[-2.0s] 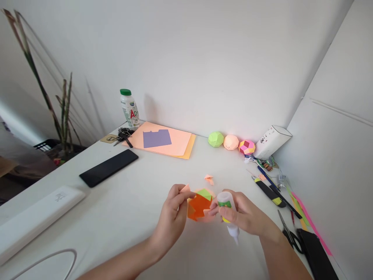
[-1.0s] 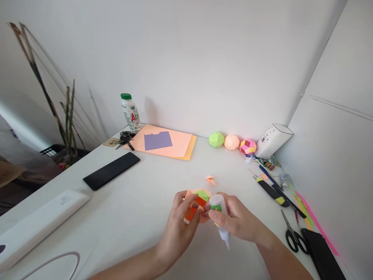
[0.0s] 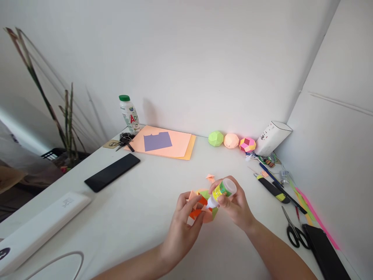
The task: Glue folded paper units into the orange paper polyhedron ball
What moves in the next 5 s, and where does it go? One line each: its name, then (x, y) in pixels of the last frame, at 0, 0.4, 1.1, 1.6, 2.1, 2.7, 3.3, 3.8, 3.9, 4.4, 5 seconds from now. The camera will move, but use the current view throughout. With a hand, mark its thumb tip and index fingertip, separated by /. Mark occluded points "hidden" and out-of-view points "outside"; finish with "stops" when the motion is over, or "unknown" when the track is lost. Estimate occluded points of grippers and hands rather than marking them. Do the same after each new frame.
small glue bottle with yellow-green label: (221, 192) (221, 193) (221, 194) (220, 188) (231, 197) (234, 215) (232, 215) (231, 213) (233, 212) (242, 213) (248, 194)
right hand: (218, 195)/(216, 193) (217, 197)/(217, 196) (216, 199)/(214, 196) (219, 179)/(216, 185) (236, 192)/(228, 190) (235, 217)/(233, 208) (233, 218)/(230, 208) (233, 221)/(229, 207) (236, 220)/(232, 206) (245, 218)/(240, 208) (243, 199)/(251, 195)

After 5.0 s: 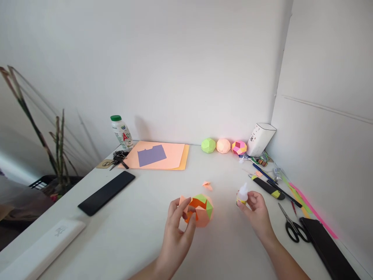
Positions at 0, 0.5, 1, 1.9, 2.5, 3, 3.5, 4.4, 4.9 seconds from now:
orange, peach and green paper polyhedron ball: (200, 211) (202, 210) (202, 210) (202, 210) (203, 214) (213, 226) (215, 236) stops
folded peach paper unit: (183, 200) (182, 200) (199, 210) (232, 230) (224, 224) (230, 212) (228, 213) (228, 228) (229, 231)
left hand: (194, 212)/(194, 198) (193, 212)/(193, 198) (199, 234)/(206, 213) (214, 269)/(226, 264) (191, 200)/(199, 199) (204, 222)/(204, 203) (209, 265)/(217, 214) (214, 259)/(213, 210) (217, 263)/(214, 211)
right hand: (238, 201)/(247, 196) (239, 202)/(244, 199) (240, 201)/(241, 200) (238, 231)/(235, 235) (228, 218)/(227, 232) (233, 208)/(234, 221) (230, 209)/(228, 218) (232, 225)/(231, 230) (231, 226)/(230, 230)

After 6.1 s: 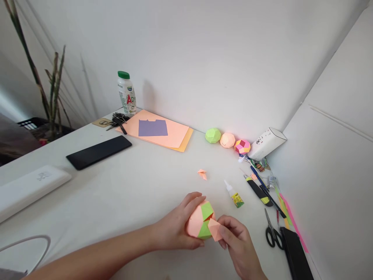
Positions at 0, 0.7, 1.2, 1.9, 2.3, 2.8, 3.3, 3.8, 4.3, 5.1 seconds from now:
left hand: (197, 246)/(205, 197) (197, 243)/(204, 196) (197, 244)/(204, 197) (198, 243)/(203, 198) (198, 244)/(203, 198) (197, 242)/(203, 198) (196, 241)/(203, 199) (195, 240)/(203, 199) stops

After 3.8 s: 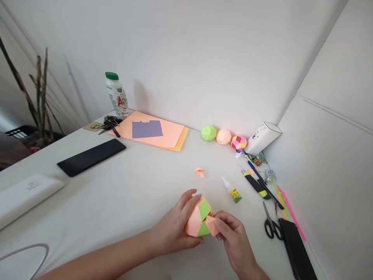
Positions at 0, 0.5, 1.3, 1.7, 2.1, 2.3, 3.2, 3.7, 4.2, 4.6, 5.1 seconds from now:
left hand: (196, 238)/(201, 197) (195, 238)/(201, 198) (195, 236)/(202, 199) (195, 236)/(202, 200) (194, 236)/(202, 199) (196, 235)/(203, 200) (196, 232)/(202, 200) (194, 237)/(202, 200) (194, 241)/(204, 202) (194, 246)/(205, 207) (195, 245)/(204, 205)
right hand: (216, 217)/(217, 232) (213, 219)/(213, 231) (211, 221)/(212, 234) (211, 220)/(212, 235) (211, 222)/(208, 232) (210, 222)/(209, 234) (210, 220)/(213, 237) (210, 221)/(213, 225) (213, 219)/(215, 222) (212, 220)/(214, 225) (211, 221)/(214, 225)

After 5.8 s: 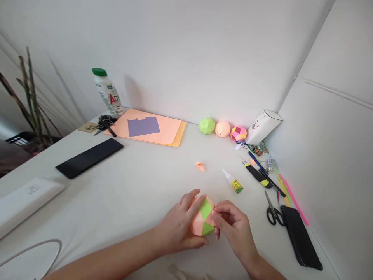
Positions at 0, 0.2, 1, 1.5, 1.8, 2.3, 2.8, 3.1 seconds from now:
folded peach paper unit: (210, 219) (210, 219) (211, 220) (211, 216) (207, 205) (205, 208) stops
left hand: (205, 241)/(206, 196) (207, 244)/(210, 200) (203, 243)/(211, 207) (205, 240)/(208, 201) (206, 228)/(204, 193) (205, 234)/(209, 196) (207, 238)/(210, 200) unknown
right hand: (213, 212)/(216, 215) (214, 212)/(217, 216) (213, 214)/(217, 218) (220, 210)/(215, 210) (216, 213)/(215, 215) (208, 220)/(207, 225) (208, 217)/(208, 225) (205, 219)/(209, 229)

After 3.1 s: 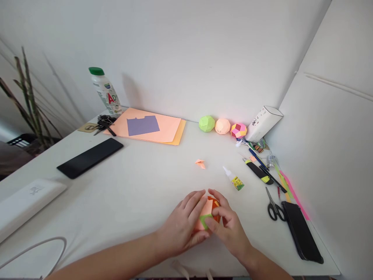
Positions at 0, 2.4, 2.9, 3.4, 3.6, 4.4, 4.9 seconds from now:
folded peach paper unit: (207, 208) (205, 222) (207, 219) (207, 221) (207, 220) (209, 218) (210, 220)
right hand: (206, 216)/(211, 226) (208, 232)/(213, 235) (211, 227)/(216, 230) (210, 225)/(217, 234) (209, 225)/(215, 232) (213, 215)/(215, 222) (214, 215)/(214, 220)

